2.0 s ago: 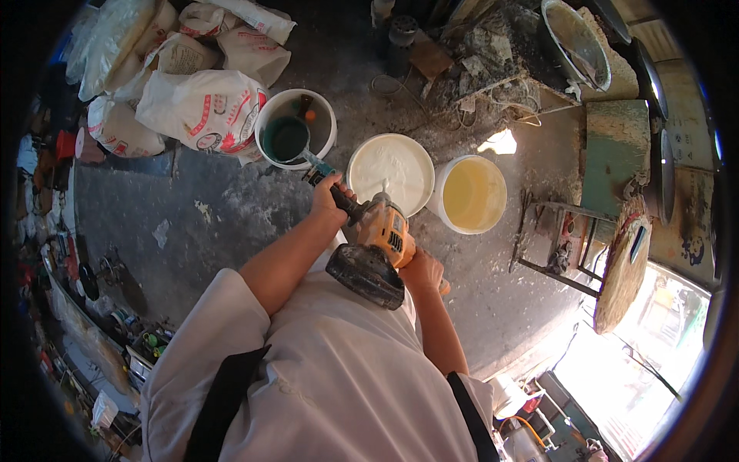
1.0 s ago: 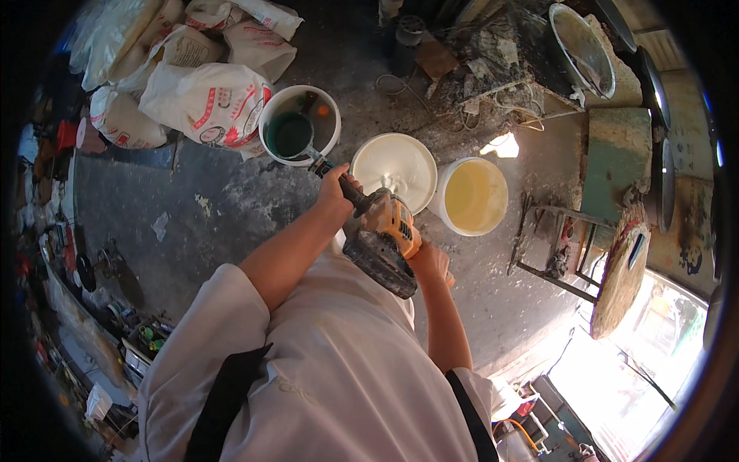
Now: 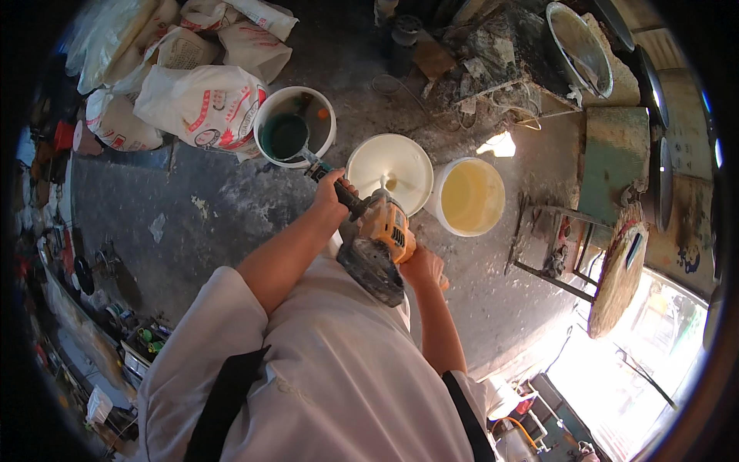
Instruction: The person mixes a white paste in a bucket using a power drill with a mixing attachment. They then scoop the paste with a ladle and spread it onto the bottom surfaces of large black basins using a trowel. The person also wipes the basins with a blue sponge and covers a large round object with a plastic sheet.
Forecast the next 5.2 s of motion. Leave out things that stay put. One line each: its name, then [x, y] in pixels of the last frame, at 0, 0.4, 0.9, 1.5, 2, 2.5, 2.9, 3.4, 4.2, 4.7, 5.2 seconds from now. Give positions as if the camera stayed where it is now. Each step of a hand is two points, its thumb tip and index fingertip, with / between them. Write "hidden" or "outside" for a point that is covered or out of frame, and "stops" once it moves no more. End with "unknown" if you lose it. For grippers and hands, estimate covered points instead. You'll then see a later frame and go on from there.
orange power drill mixer: [383, 229] [382, 230] [380, 230] [375, 230] [370, 233] [366, 240] [367, 239] [374, 235] [369, 234] [368, 239] [371, 257]
left hand: [342, 169]/[338, 179] [342, 170]/[338, 180] [338, 172]/[335, 181] [333, 175]/[330, 184] [329, 177]/[325, 186] [327, 181]/[324, 189] [329, 179]/[325, 188] [334, 175]/[331, 184] [329, 175]/[326, 185] [331, 181]/[327, 191] [345, 196]/[337, 204]
right hand: [407, 257]/[410, 248] [406, 258]/[409, 250] [404, 257]/[406, 248] [401, 260]/[404, 248] [393, 264]/[397, 253] [383, 263]/[391, 259] [386, 266]/[393, 256] [396, 261]/[400, 255] [390, 262]/[395, 253] [384, 267]/[394, 251] [382, 289]/[398, 262]

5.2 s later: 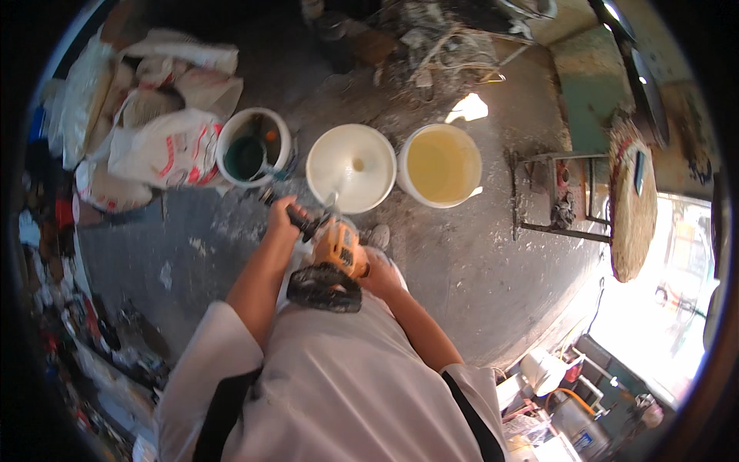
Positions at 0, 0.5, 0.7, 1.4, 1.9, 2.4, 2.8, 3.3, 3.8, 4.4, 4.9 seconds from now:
orange power drill mixer: [335, 248] [346, 250] [338, 258] [314, 258] [297, 264] [302, 243] [299, 241] [293, 248] [268, 259] [275, 258] [292, 240]
white bucket of yellow liquid: [440, 165] [440, 165] [440, 165] [440, 165] [440, 165] [440, 165] [438, 168] [444, 183] [486, 257] [473, 271] [473, 271]
left hand: [293, 194]/[288, 204] [303, 193]/[300, 202] [315, 194]/[310, 203] [322, 204]/[315, 214] [298, 213]/[293, 217] [277, 209]/[272, 208] [269, 210]/[264, 207] [257, 204]/[253, 205] [237, 198]/[226, 209] [248, 207]/[236, 215] [274, 223]/[249, 232]
right hand: [356, 278]/[368, 248] [437, 347]/[442, 344] [418, 369]/[421, 366] [423, 371]/[424, 368] [440, 346]/[443, 342] [445, 222]/[444, 225] [451, 201]/[450, 202] [472, 203]/[471, 207] [511, 266]/[509, 273] [512, 301]/[514, 307] [500, 209]/[502, 213]

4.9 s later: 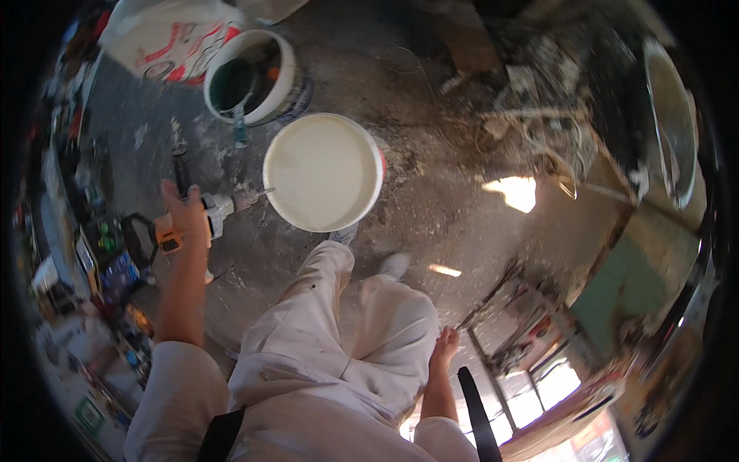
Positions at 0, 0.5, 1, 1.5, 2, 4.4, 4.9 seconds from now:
orange power drill mixer: [191, 224] [203, 238] stops
white paste bucket with red handle: [323, 172] [323, 172] [327, 175] [324, 173] [337, 176] [433, 201] [434, 198]
left hand: [194, 187]/[168, 181] [307, 235]/[320, 230] [321, 229]/[329, 218] [318, 232]/[325, 220] [340, 237]/[345, 222] [432, 252]/[432, 241] [438, 265]/[442, 261]
right hand: [445, 326]/[445, 329] [405, 176]/[409, 164] [368, 151]/[371, 144] [360, 154]/[369, 150] [373, 149]/[381, 148] [479, 188]/[479, 181] [541, 219]/[539, 221]

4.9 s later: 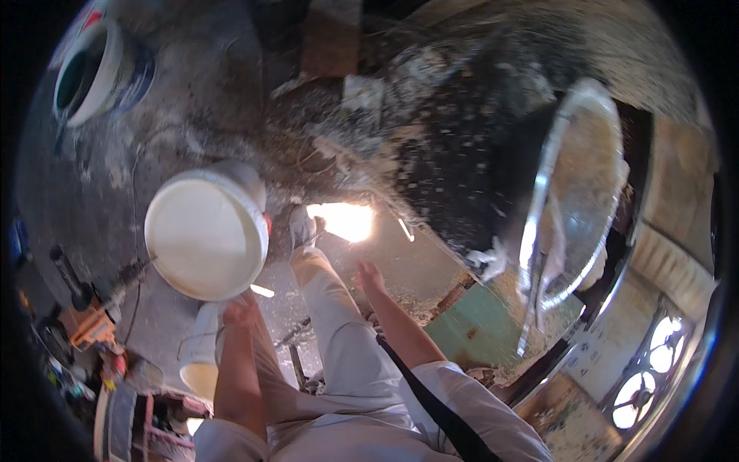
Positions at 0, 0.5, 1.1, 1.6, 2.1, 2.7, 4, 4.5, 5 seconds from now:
flat blue brush: hidden hidden hidden outside [422, 456] outside [498, 428] [593, 354] [524, 420]
left hand: [229, 295]/[237, 290] [303, 294]/[294, 269] [513, 330]/[527, 309] [507, 363]/[523, 357] [525, 309]/[532, 304] [531, 284]/[531, 285] [555, 209]/[553, 209] [567, 295]/[566, 289] [562, 267]/[559, 257]
right hand: [357, 262]/[357, 263] [450, 354]/[437, 347] [518, 328]/[503, 322] [470, 410]/[471, 401] [396, 459]/[404, 461] outside [493, 429]/[484, 434] [577, 355]/[584, 353] [519, 416]/[515, 418]

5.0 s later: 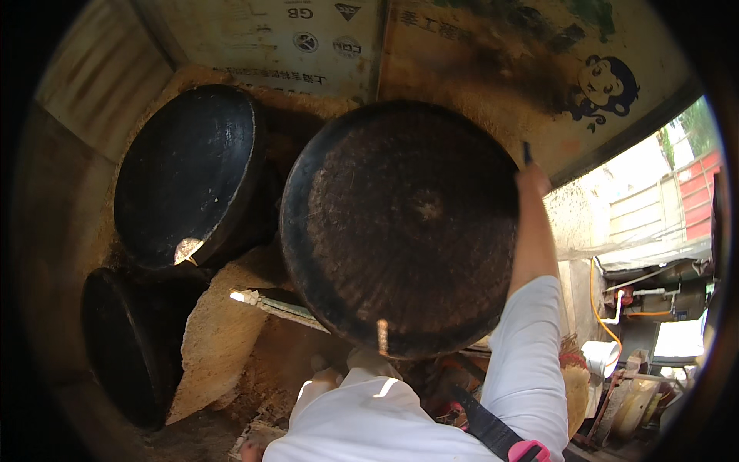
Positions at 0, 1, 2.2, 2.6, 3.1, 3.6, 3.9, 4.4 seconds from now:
flat blue brush: [528, 154] [377, 382] [117, 233] [123, 174] [161, 103] [211, 140] [167, 307] [136, 367]
left hand: [260, 437]/[258, 434] [262, 430]/[263, 427] [234, 424]/[236, 422] [260, 446]/[263, 446] [232, 443]/[236, 441] [245, 425]/[245, 422] [256, 427]/[256, 424] [276, 443]/[275, 439]
right hand: [518, 166]/[524, 163] [410, 375]/[395, 356] [135, 233]/[129, 228] [140, 176]/[139, 170] [173, 106]/[174, 102] [240, 128]/[231, 127] [192, 289]/[178, 285] [148, 349]/[139, 350]

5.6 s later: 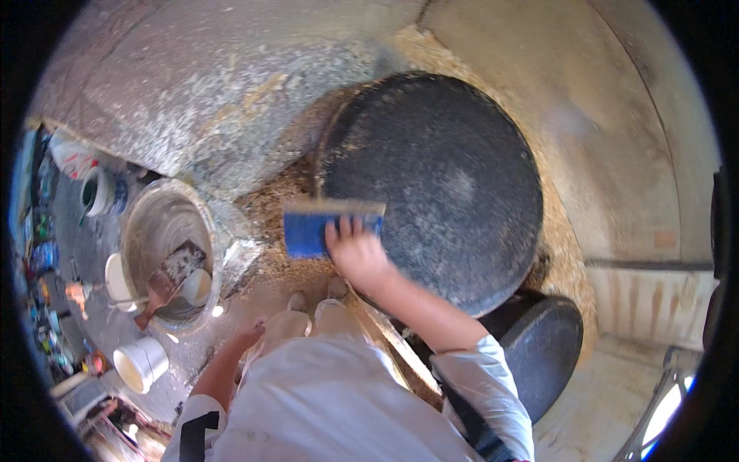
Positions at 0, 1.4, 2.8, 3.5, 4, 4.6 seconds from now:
flat blue brush: [329, 229] [369, 97] outside hidden hidden hidden
left hand: [260, 331]/[262, 324] [264, 332]/[266, 325] [268, 371]/[257, 367] [137, 286]/[132, 267] [138, 306]/[139, 301] [162, 333]/[162, 340]
right hand: [350, 241]/[344, 220] [387, 98]/[394, 71] outside outside [157, 326]/[158, 326] [166, 314]/[165, 305]

